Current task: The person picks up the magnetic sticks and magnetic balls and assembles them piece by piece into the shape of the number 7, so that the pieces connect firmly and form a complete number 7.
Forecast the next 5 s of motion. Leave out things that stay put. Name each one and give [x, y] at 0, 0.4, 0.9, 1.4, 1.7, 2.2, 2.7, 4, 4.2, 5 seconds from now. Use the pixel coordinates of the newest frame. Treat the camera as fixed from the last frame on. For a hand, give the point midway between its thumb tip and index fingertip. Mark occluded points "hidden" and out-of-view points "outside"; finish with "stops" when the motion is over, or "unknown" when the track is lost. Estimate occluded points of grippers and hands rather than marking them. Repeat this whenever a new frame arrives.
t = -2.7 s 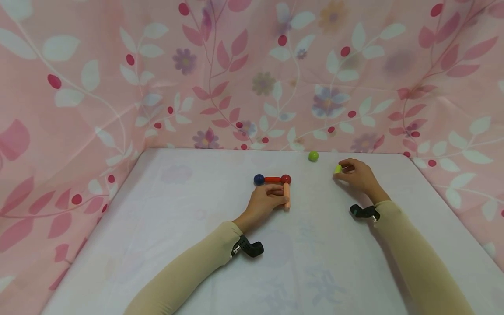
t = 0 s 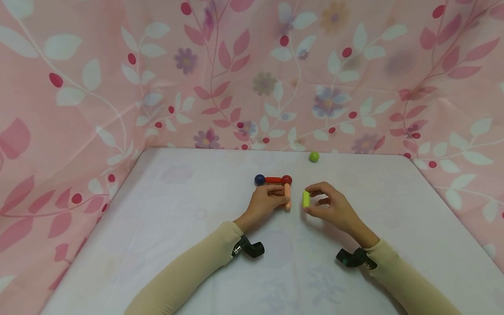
short lime-green magnetic stick: [306, 199] [302, 203] [296, 210] [294, 214] [292, 215] [290, 217] stops
right hand: [304, 201] [300, 205] [294, 212] [291, 216] [290, 217] [288, 219] [288, 219] [289, 213] stops

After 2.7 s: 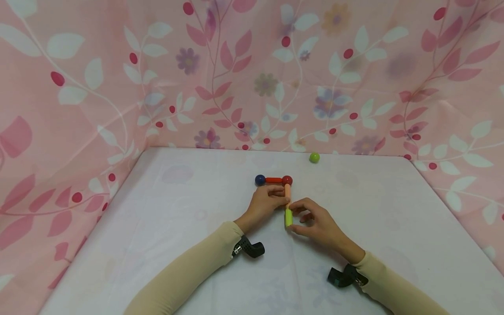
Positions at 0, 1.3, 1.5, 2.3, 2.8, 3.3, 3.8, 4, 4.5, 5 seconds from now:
right hand: [289, 219] [290, 213] [290, 214] [290, 213] [296, 205] [311, 184] [314, 175] [315, 170] [315, 159] [315, 159]

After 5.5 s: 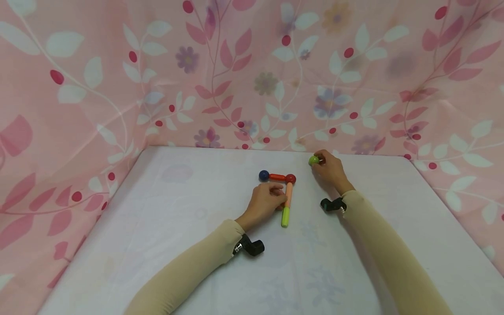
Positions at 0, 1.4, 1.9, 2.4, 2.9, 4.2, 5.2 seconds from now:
green magnetic ball: [313, 161] [315, 167] [317, 172] [315, 178] [310, 184] [306, 200] [299, 217]
right hand: [314, 160] [315, 166] [316, 172] [315, 179] [311, 185] [304, 202] [298, 221]

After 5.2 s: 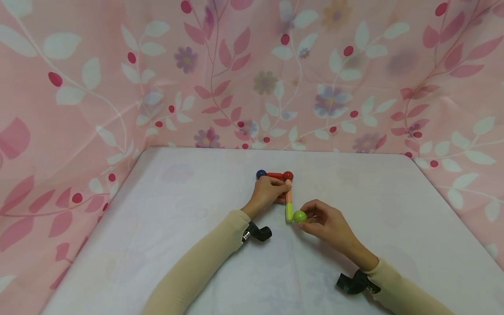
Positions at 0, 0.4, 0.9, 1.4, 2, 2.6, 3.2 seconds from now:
green magnetic ball: [299, 217] [295, 225] [293, 227] stops
left hand: [288, 188] [288, 188] [288, 187] [288, 188] [288, 188] [280, 182] [259, 170]
right hand: [299, 220] [295, 228] [291, 231] stops

